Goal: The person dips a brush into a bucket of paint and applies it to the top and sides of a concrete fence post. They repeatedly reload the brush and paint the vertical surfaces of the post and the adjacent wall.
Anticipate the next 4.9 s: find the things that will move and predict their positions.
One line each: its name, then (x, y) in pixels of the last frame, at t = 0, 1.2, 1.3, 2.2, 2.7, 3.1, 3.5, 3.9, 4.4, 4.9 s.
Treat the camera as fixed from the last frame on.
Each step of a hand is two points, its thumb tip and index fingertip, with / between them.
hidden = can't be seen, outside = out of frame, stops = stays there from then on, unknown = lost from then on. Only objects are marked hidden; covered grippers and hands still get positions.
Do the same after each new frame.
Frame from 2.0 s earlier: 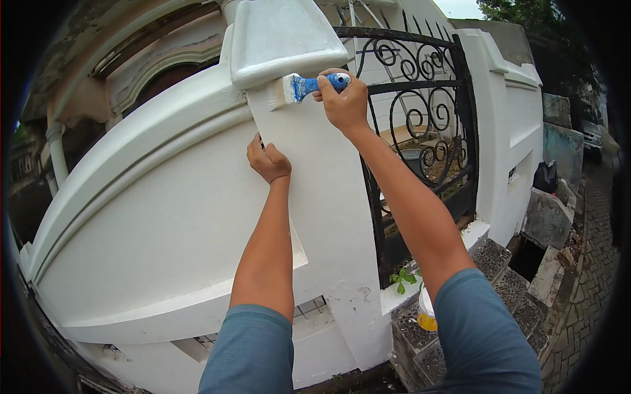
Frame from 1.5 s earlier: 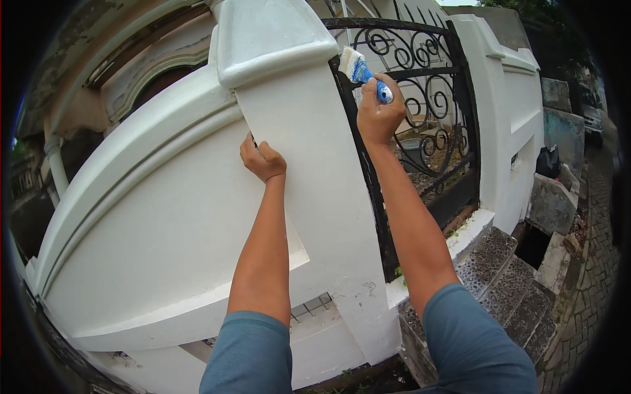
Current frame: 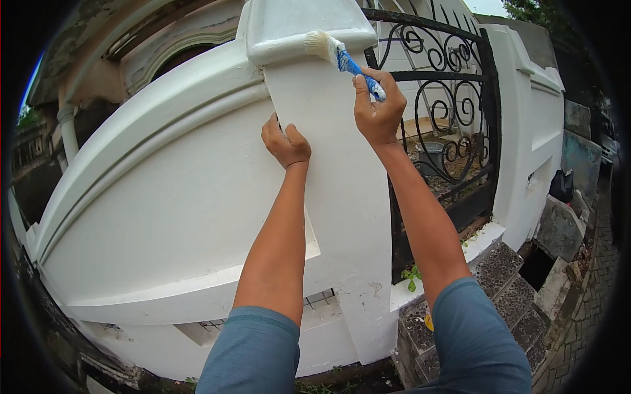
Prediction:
blue-handled paintbrush: (347, 63) (311, 69) (303, 59) (282, 15) (355, 22) (400, 58) (284, 74) (392, 84) (293, 103) (390, 85)
left hand: (289, 126)/(278, 114) (290, 126)/(278, 112) (290, 127)/(278, 113) (289, 128)/(277, 113) (290, 128)/(277, 114) (290, 128)/(277, 113) (287, 126)/(278, 115) (283, 128)/(275, 116) (275, 148)/(280, 136) (304, 195)/(294, 177)
right hand: (360, 80)/(364, 74) (326, 82)/(331, 75) (318, 67)/(323, 62) outside (370, 3)/(373, 7) (401, 50)/(404, 49) (294, 73)/(297, 69) (408, 75)/(408, 76) (298, 107)/(299, 99) (400, 78)/(401, 75)

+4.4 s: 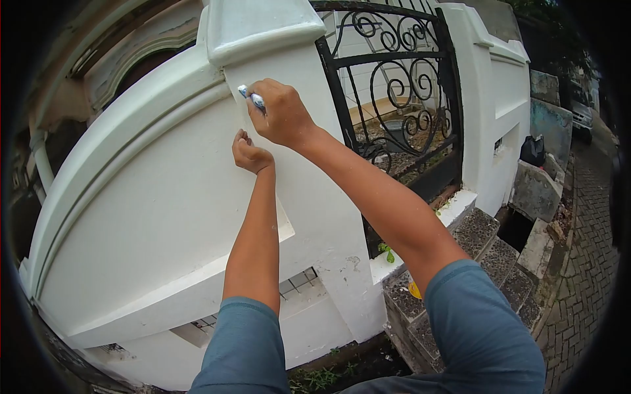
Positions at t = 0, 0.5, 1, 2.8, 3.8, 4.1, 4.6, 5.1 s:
blue-handled paintbrush: (250, 97) (337, 71) (248, 69) (422, 115) (408, 284) (437, 292) (444, 258) (438, 247)
left hand: (240, 140)/(243, 129) (271, 179)/(261, 165) (277, 280)/(281, 266) outside (239, 254)/(232, 241) (257, 228)/(246, 216) (258, 225)/(240, 214) (255, 225)/(239, 212)
right hand: (255, 100)/(255, 93) (346, 63)/(347, 60) (256, 59)/(259, 59) (425, 115)/(422, 113) (431, 292)/(427, 291) (457, 302)/(452, 302) (464, 269)/(459, 270) (458, 253)/(452, 255)

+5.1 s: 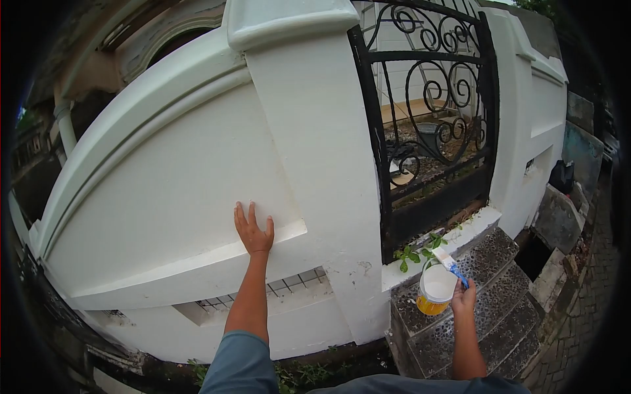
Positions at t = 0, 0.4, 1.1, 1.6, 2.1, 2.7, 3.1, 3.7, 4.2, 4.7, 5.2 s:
blue-handled paintbrush: (453, 267) (453, 266) (438, 278) (455, 280) (461, 225) (288, 51) (356, 36) (263, 58) (355, 40) (302, 52) (385, 42)
right hand: (471, 277)/(466, 277) (459, 262)/(460, 260) (435, 278)/(440, 275) (464, 276)/(464, 279) (480, 230)/(477, 229) (314, 36)/(314, 41) (360, 26)/(362, 32) (274, 46)/(277, 50) (364, 31)/(367, 33) (330, 42)/(328, 43) (403, 36)/(401, 37)

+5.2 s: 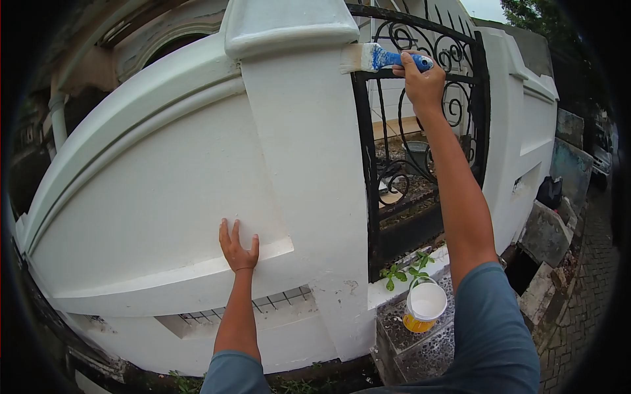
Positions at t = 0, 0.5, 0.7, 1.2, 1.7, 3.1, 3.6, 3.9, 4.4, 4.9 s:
blue-handled paintbrush: (385, 59) (308, 81) (264, 76) (372, 59) (289, 68) (389, 144) (325, 122) (388, 109) (273, 111) (293, 107)
right hand: (404, 54)/(401, 54) (309, 88)/(311, 79) (274, 74)/(276, 71) (386, 53)/(385, 56) (287, 74)/(291, 67) (399, 159)/(397, 151) (342, 124)/(339, 123) (394, 109)/(396, 108) (295, 106)/(296, 105) (299, 103)/(304, 103)

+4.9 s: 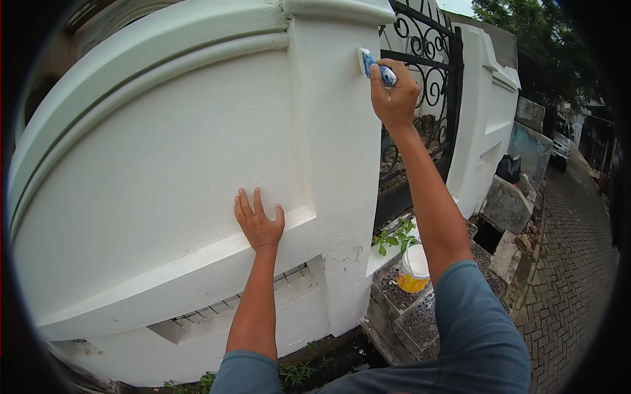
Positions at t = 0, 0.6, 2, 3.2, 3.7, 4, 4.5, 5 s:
blue-handled paintbrush: (373, 68) (393, 85) (414, 97) (378, 74) (398, 86) (375, 108) (394, 109) (406, 118)
right hand: (382, 66)/(383, 66) (394, 92)/(395, 89) (409, 103)/(411, 98) (387, 75)/(384, 72) (393, 100)/(396, 94) (385, 114)/(382, 111) (389, 123)/(394, 117) (417, 117)/(414, 117)

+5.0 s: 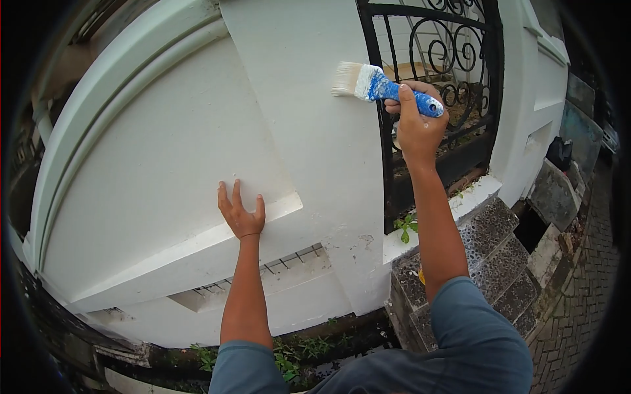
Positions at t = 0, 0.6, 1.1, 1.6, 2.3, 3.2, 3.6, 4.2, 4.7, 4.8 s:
blue-handled paintbrush: (385, 89) (330, 102) (336, 124) (418, 63) (336, 102) (322, 97) (338, 79) (417, 84) (375, 102) (406, 102)
left hand: (257, 197)/(238, 180) (256, 197)/(238, 180) (258, 195)/(238, 180) (268, 91)/(241, 79) (230, 74)/(212, 57) stops
right hand: (401, 86)/(399, 86) (351, 102)/(345, 100) (348, 138)/(345, 131) (413, 76)/(414, 70) (336, 126)/(334, 116) (338, 106)/(336, 100) (329, 104)/(330, 103) (406, 91)/(410, 85) (391, 104)/(386, 101) (417, 101)/(413, 99)

